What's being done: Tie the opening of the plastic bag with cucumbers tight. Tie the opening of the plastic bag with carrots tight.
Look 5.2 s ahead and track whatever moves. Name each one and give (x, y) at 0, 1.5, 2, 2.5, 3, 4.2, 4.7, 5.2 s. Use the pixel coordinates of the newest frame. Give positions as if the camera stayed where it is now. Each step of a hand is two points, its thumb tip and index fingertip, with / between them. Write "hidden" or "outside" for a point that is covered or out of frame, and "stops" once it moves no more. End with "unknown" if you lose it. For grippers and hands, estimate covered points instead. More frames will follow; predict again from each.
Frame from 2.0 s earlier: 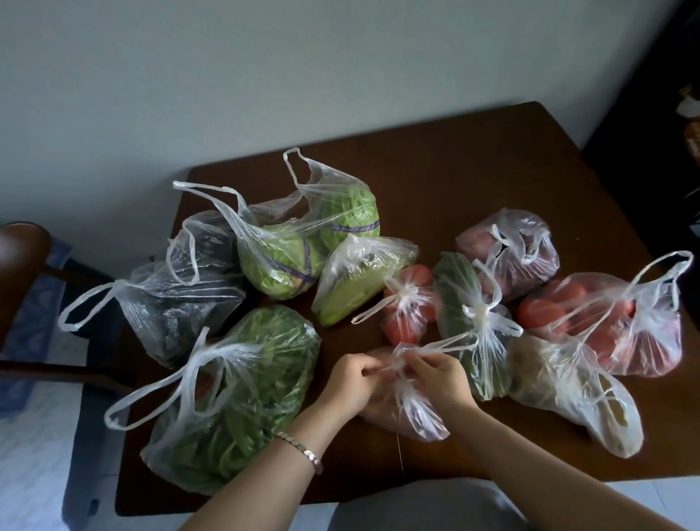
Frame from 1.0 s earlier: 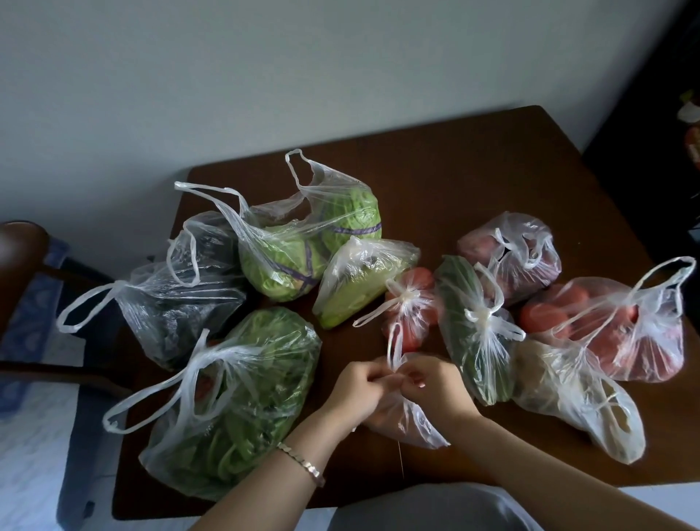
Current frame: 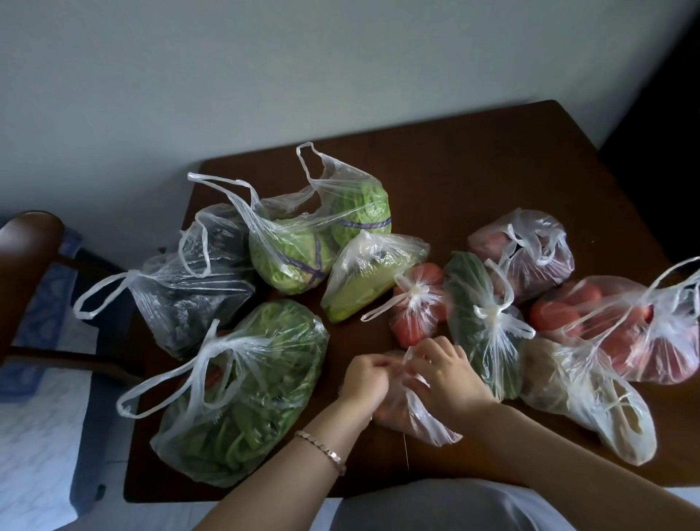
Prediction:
clear plastic bag of carrots: (410, 401) (383, 371) stops
clear plastic bag of potatoes: (583, 391) (601, 393) (621, 405) (618, 390) (623, 384) (617, 400) (605, 399) (613, 398)
left hand: (398, 364)/(401, 364) (572, 358)/(563, 344) (582, 331)/(574, 335) (578, 336)/(577, 357) (557, 291)/(548, 299) (608, 351)/(611, 347) (598, 344)/(601, 345) (592, 342)/(596, 341)
right hand: (403, 379)/(408, 384) (610, 339)/(622, 355) (612, 418)/(576, 352) (657, 314)/(667, 348) (654, 324)/(683, 347) (601, 353)/(593, 351) (590, 354)/(577, 351) (604, 358)/(612, 350)

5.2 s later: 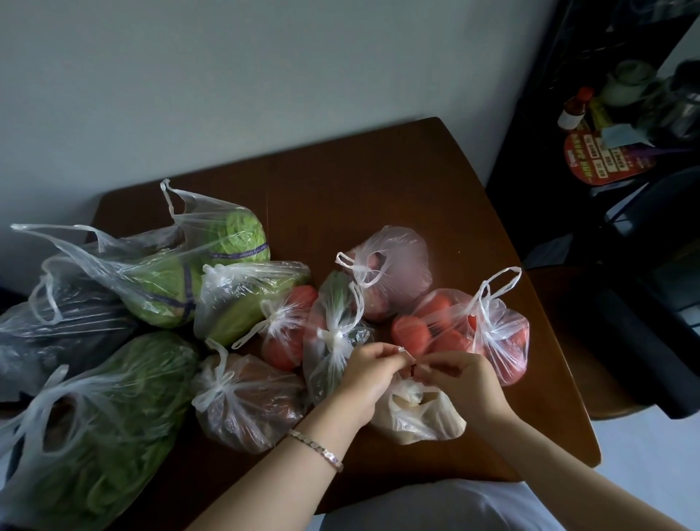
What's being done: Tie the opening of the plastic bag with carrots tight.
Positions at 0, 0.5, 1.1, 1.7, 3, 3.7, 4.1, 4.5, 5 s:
clear plastic bag of potatoes: (417, 412) (420, 414) (411, 402) (411, 410) (417, 410) (412, 415) (408, 420) (414, 419) (415, 426)
left hand: (413, 357)/(413, 357) (391, 341)/(394, 348) (346, 349)/(348, 348) (385, 343)/(420, 366) (398, 370)/(399, 374) (402, 371)/(403, 373) (407, 380)/(405, 381) (406, 381)/(404, 382) (401, 378)/(409, 377)
right hand: (419, 372)/(412, 367) (421, 351)/(432, 378) (452, 365)/(454, 385) (416, 380)/(407, 374) (409, 371)/(405, 379) (406, 383)/(411, 365) (408, 390)/(401, 378) (406, 387)/(412, 376) (411, 402)/(400, 390)

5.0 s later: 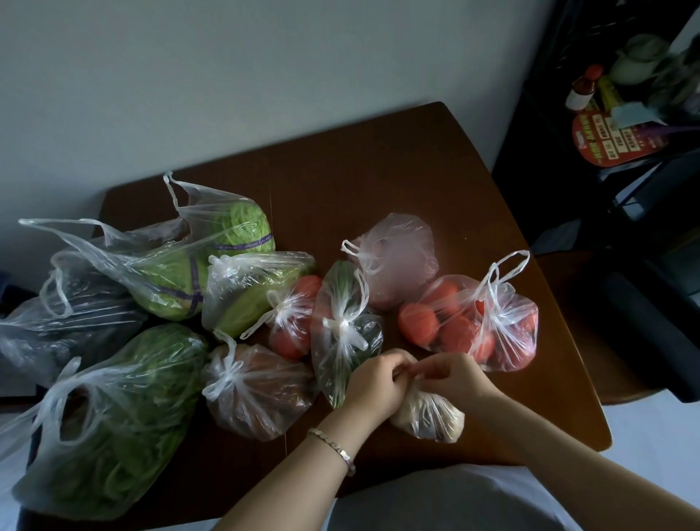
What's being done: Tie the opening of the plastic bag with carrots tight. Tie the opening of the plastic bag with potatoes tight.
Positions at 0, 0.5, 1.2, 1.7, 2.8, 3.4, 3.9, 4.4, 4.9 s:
clear plastic bag of potatoes: (424, 411) (412, 405) (417, 395) stops
large clear bag of tomatoes: (468, 322) (468, 322) (468, 322) (493, 331) (478, 327) (493, 329) (481, 332) stops
left hand: (409, 364)/(417, 363) (392, 353)/(393, 358) (394, 339)/(393, 343) (504, 288)/(499, 285) (421, 274)/(417, 296) (469, 274)/(486, 258) (484, 316)/(475, 299) (494, 316)/(483, 290) (481, 306)/(480, 316)
right hand: (419, 388)/(408, 376) (410, 425)/(410, 410) (498, 297)/(510, 287) (509, 252)/(498, 279) (505, 278)/(511, 306) (517, 291)/(531, 305) (513, 312)/(504, 304) (482, 296)/(470, 319) (502, 285)/(486, 305)

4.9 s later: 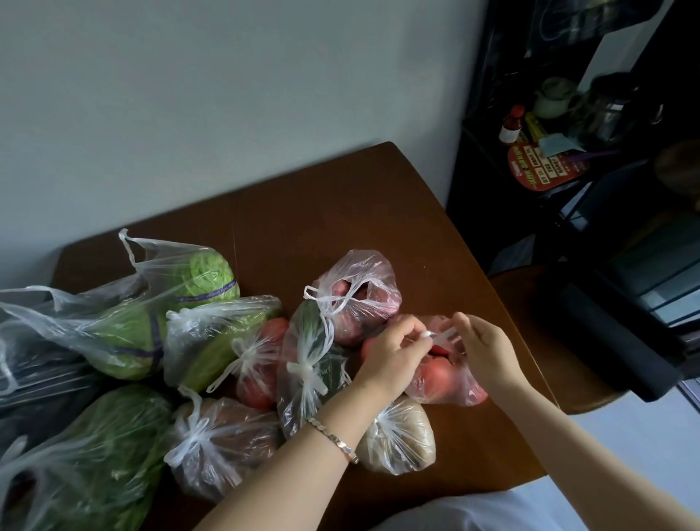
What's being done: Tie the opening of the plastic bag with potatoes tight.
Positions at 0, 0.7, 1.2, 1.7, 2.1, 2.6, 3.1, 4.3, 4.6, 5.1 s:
left hand: (435, 337)/(434, 347) (429, 340)/(421, 341) (363, 319)/(360, 327) (411, 319)/(420, 329) (402, 308)/(431, 325) (385, 316)/(405, 333) (422, 327)/(428, 317) (419, 338)/(421, 343) (418, 342)/(418, 344) (416, 341)/(417, 340)
right hand: (453, 314)/(441, 335) (432, 351)/(429, 342) (480, 354)/(492, 368) (456, 313)/(451, 327) (444, 336)/(435, 327) (429, 331)/(422, 343) (421, 342)/(419, 359) (430, 352)/(418, 336) (426, 347)/(420, 340) (429, 362)/(412, 353)

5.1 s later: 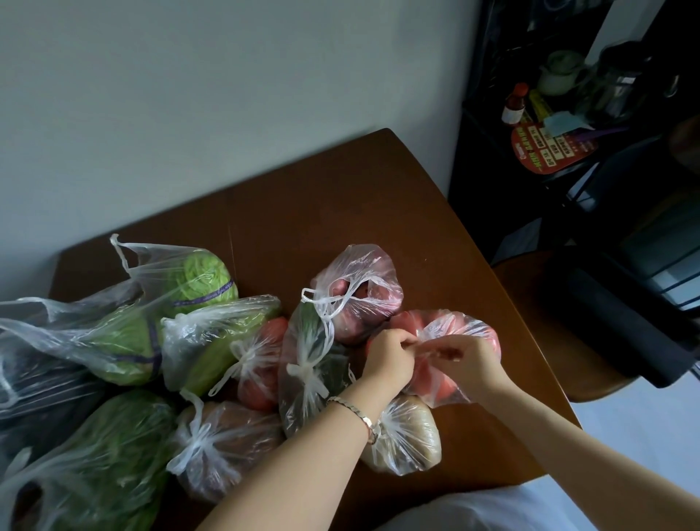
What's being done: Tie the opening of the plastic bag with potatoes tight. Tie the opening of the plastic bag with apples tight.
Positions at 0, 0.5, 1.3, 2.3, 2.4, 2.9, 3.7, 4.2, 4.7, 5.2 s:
clear plastic bag of red onions: (359, 292) (359, 292) (346, 287) (377, 273) (373, 277) (375, 292) (375, 285) (372, 284) (379, 284) (379, 277)
left hand: (418, 339)/(419, 337) (398, 337)/(409, 343) (320, 300)/(330, 304) (327, 245)/(331, 254) (339, 247)/(342, 259) (364, 259)/(362, 250) (366, 263)/(362, 258) (359, 257)/(352, 260) (301, 279)/(300, 281) (363, 251)/(376, 254)
right hand: (432, 361)/(414, 353) (429, 384)/(425, 376) (347, 290)/(353, 306) (405, 231)/(401, 247) (391, 235)/(384, 250) (367, 253)/(355, 259) (372, 257)/(366, 257) (364, 260)/(360, 261) (427, 281)/(436, 293) (376, 231)/(374, 248)

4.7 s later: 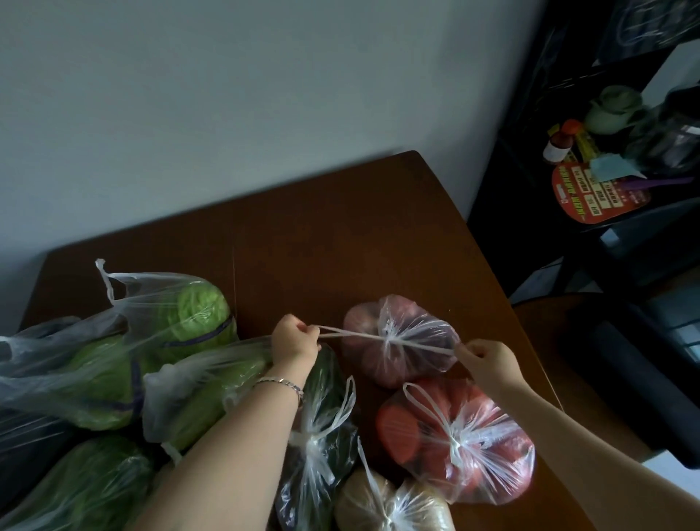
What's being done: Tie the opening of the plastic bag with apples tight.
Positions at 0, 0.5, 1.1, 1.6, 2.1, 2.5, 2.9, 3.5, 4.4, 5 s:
clear plastic bag of red onions: (398, 340) (401, 344) (395, 343) (397, 343) (394, 341) (394, 342) (393, 344) (385, 348) (391, 349) (381, 359)
left hand: (309, 325)/(309, 330) (387, 313)/(403, 319) (365, 303)/(392, 325) (380, 286)/(397, 296) (384, 320)/(384, 315) (389, 332)/(384, 328) (390, 334)/(385, 336) (380, 336)/(382, 337) (367, 339)/(375, 342) (211, 395)/(203, 366)
right hand: (455, 347)/(468, 370) (406, 296)/(403, 317) (395, 328)/(390, 329) (388, 337)/(393, 350) (391, 325)/(386, 336) (388, 322)/(401, 316) (389, 339)/(386, 330) (386, 353)/(388, 346) (394, 369)/(397, 370) (310, 386)/(314, 387)

